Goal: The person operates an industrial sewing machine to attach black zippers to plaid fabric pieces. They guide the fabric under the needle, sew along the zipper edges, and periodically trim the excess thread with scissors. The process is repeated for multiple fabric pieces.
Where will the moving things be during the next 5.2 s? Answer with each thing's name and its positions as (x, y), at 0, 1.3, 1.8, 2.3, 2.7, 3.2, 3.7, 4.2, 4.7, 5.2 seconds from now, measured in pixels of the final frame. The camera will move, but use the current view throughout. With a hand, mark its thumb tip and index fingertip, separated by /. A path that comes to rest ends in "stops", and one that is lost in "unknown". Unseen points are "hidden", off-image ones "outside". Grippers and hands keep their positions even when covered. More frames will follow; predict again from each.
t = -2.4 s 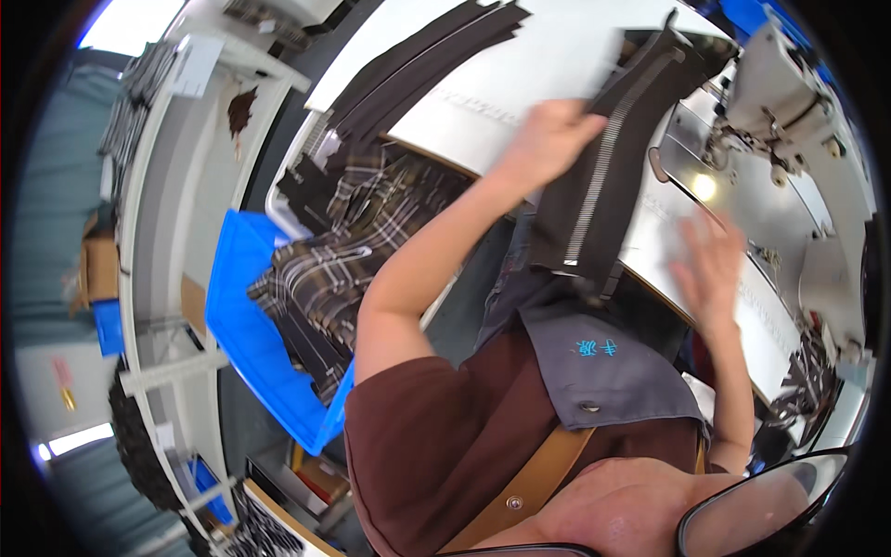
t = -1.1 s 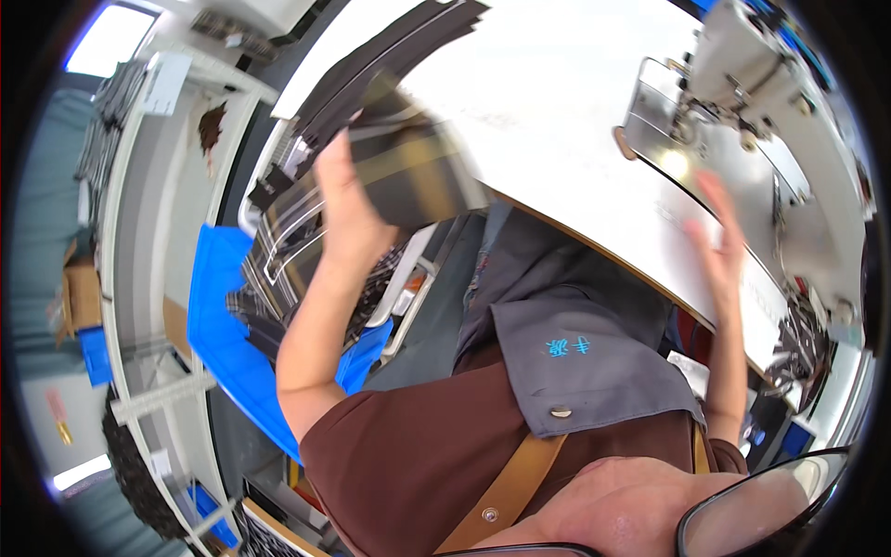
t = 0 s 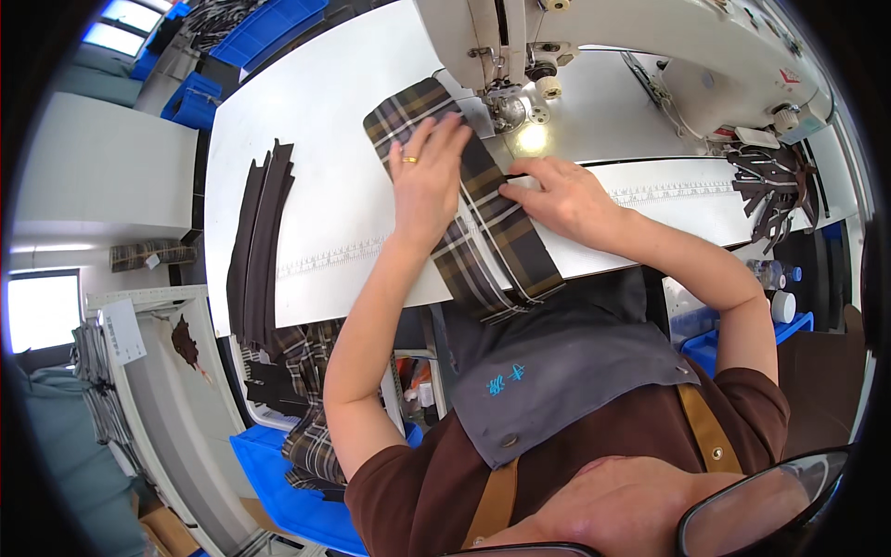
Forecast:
plaid fabric panel with slit: (473, 216) (530, 209) (514, 206) (517, 178) (525, 178) (514, 188) (514, 188) (514, 188) (518, 205) (521, 208)
dark zipper with metal teeth: hidden hidden hidden (765, 183) (738, 190) (608, 234) (567, 299) (537, 201) (538, 204) (530, 205)
left hand: (465, 161)/(468, 132) (509, 175)/(500, 140) (504, 175)/(495, 137) (527, 288)/(558, 243) (542, 290)/(561, 238) (588, 300)/(601, 298) (582, 351)/(591, 323) (548, 259)/(563, 253) (497, 155)/(499, 133) (488, 154)/(491, 138)
right hand: (532, 206)/(510, 187) (552, 103)/(560, 101) (563, 86)/(567, 82) (776, 190)/(776, 179) (753, 193)/(752, 180) (622, 247)/(616, 223) (579, 298)/(559, 271) (537, 157)/(516, 136) (547, 152)/(535, 141) (522, 155)/(517, 145)

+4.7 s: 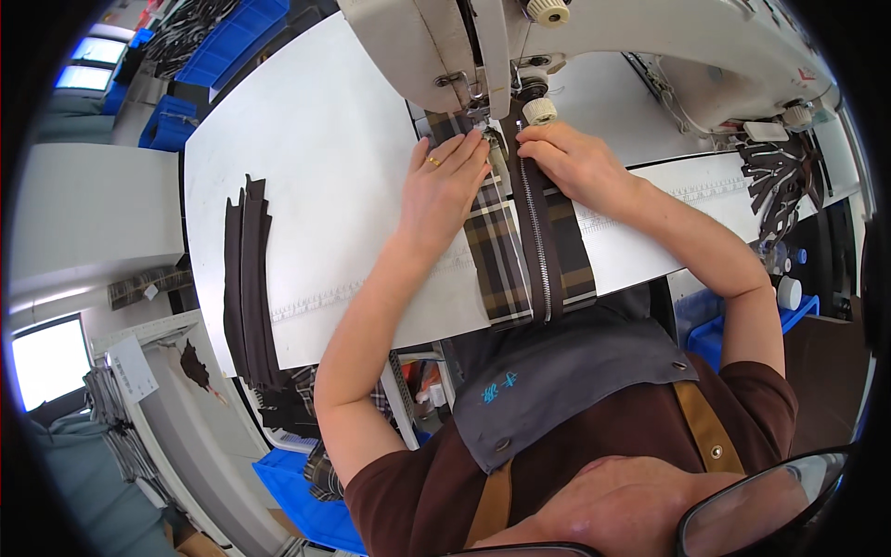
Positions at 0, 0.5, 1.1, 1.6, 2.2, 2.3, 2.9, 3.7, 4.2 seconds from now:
dark zipper with metal teeth: (533, 220) (525, 223) (524, 222) (524, 223) (536, 216) (533, 213) (530, 202) (528, 207) (527, 220)
black fabric strip: hidden hidden hidden hidden hidden hidden (231, 273) (206, 258) (424, 324)
left hand: (485, 168)/(484, 143) (475, 168)/(477, 150) (477, 171)/(484, 147) (475, 172)/(484, 144) (475, 167)/(489, 139) (480, 166)/(493, 138) (238, 243)/(229, 247) (208, 240)/(199, 242) (430, 324)/(406, 290)
right hand: (539, 161)/(525, 150) (512, 168)/(505, 158) (521, 166)/(503, 150) (521, 163)/(505, 145) (521, 161)/(506, 136) (523, 161)/(509, 135) (522, 157)/(505, 134) (514, 158)/(502, 137) (507, 164)/(498, 139)

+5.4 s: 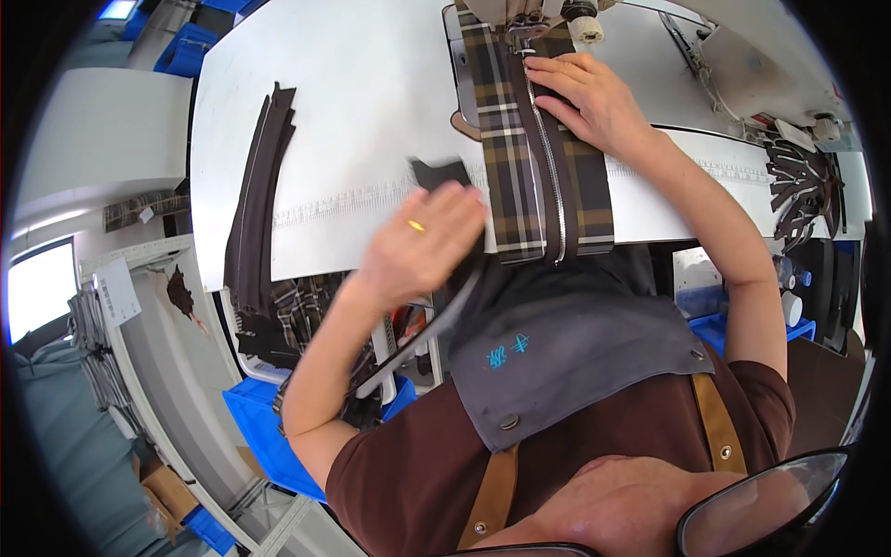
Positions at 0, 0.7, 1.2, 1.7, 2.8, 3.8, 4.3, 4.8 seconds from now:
plaid fabric panel with slit: (536, 167) (539, 171) (563, 162) (570, 156) (575, 156) stops
black fabric strip: (459, 262) (442, 242) (488, 181) (489, 175) stops
left hand: (453, 238)/(476, 209) (396, 212)/(426, 179) (500, 115)/(523, 82) (494, 108)/(519, 82) (494, 111)/(521, 78) (518, 116)/(523, 71) stops
right hand: (541, 97)/(538, 73) (543, 96)/(537, 72) (539, 106)/(533, 77) (540, 111)/(536, 82) (539, 112)/(538, 83) (549, 95)/(539, 54) unknown

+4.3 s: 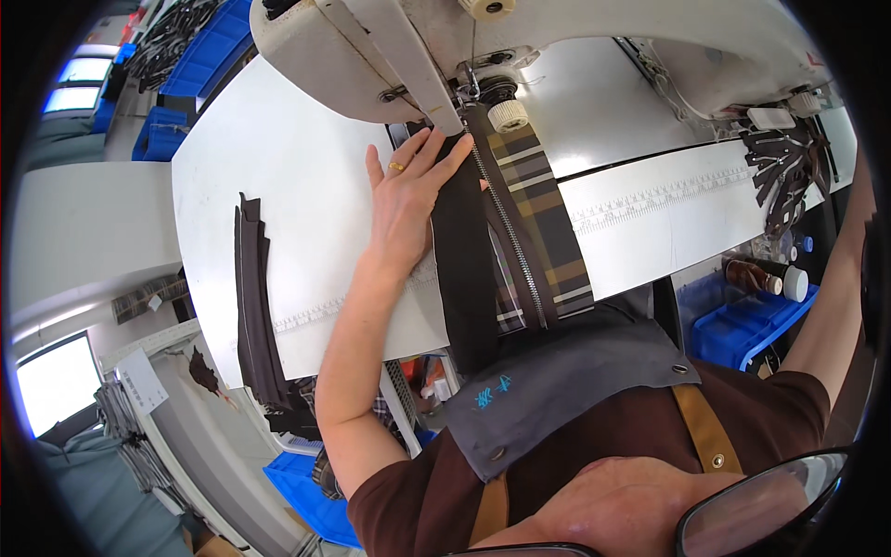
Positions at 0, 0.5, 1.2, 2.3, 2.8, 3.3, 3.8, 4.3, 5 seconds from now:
plaid fabric panel with slit: (529, 234) (531, 235) (526, 237) (531, 237) (530, 241) (530, 241) (526, 248) (529, 249) (534, 260)
black fabric strip: (464, 251) (463, 250) (468, 250) (475, 249) (478, 252) (470, 235) (475, 241) stops
left hand: (477, 184)/(469, 138) (473, 186)/(468, 140) (481, 193)/(472, 144) (479, 199)/(476, 149) (455, 252)/(478, 209) (484, 305)/(495, 276) (491, 312)/(502, 287) (499, 313)/(508, 285) (476, 316)/(506, 290)

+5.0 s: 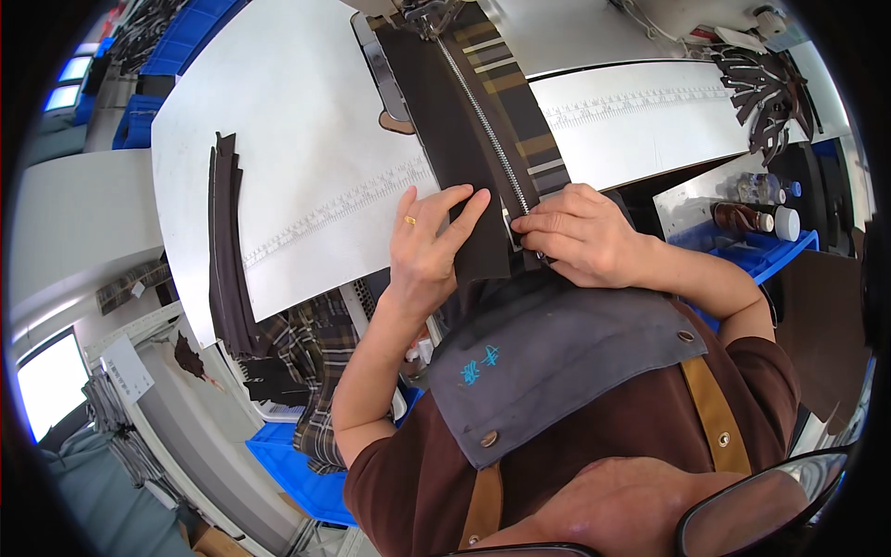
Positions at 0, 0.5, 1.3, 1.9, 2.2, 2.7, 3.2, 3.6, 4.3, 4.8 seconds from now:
plaid fabric panel with slit: (510, 139) (507, 137) (503, 134) (499, 118) (495, 113) (484, 96) (486, 133) (478, 122) (468, 113) (464, 109)
dark zipper with metal teeth: (496, 145) (488, 144) (486, 142) (485, 136) (483, 133) (477, 119) (460, 81) (449, 63) (442, 54) (445, 48)
black fabric strip: (455, 150) (458, 152) (463, 159) (460, 150) (459, 147) (456, 138) (437, 96) (407, 52) (397, 44) (395, 44)
left hand: (454, 231)/(485, 194) (460, 230)/(489, 195) (463, 91)/(462, 54) (452, 118)/(434, 74) (446, 110)/(429, 71) (452, 110)/(437, 66) (448, 103)/(436, 75) (446, 95)/(440, 68) (424, 73)/(433, 57) (429, 71)/(432, 54)
right hand: (554, 249)/(532, 237) (536, 257)/(521, 244) (531, 239)/(507, 205) (540, 236)/(514, 220) (536, 232)/(510, 213) (528, 216)/(495, 176) (500, 141)/(474, 113) (482, 92)/(457, 73) (486, 70)/(455, 61) (460, 19)/(462, 34)

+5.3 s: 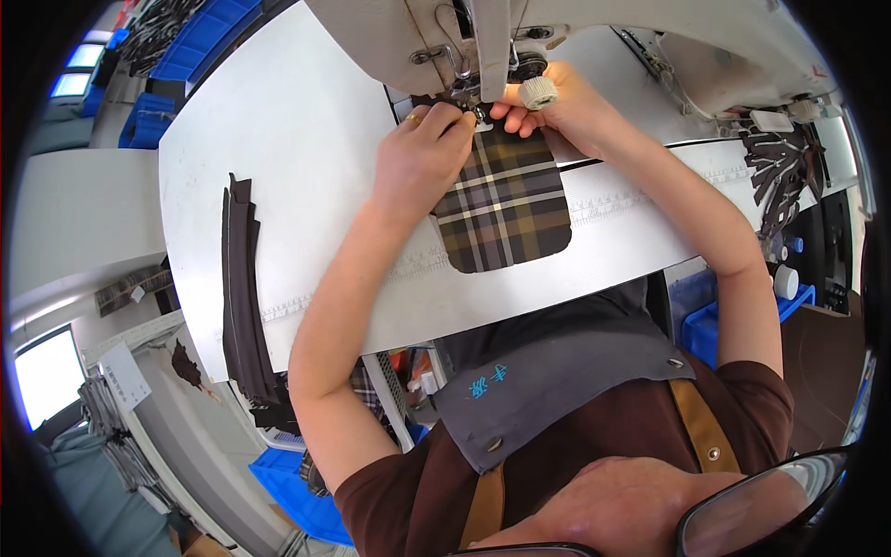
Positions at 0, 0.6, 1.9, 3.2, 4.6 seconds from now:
plaid fabric panel with slit: (501, 188) (505, 187) (470, 156) (499, 187) (493, 176)
left hand: (466, 129)/(468, 120) (468, 128)/(472, 123) (446, 116)/(447, 107) (451, 133)/(462, 123) (443, 127)/(460, 118)
right hand: (497, 88)/(489, 101) (491, 84)/(488, 100) (481, 210)/(459, 193) (506, 129)/(476, 117) (509, 118)/(480, 110)

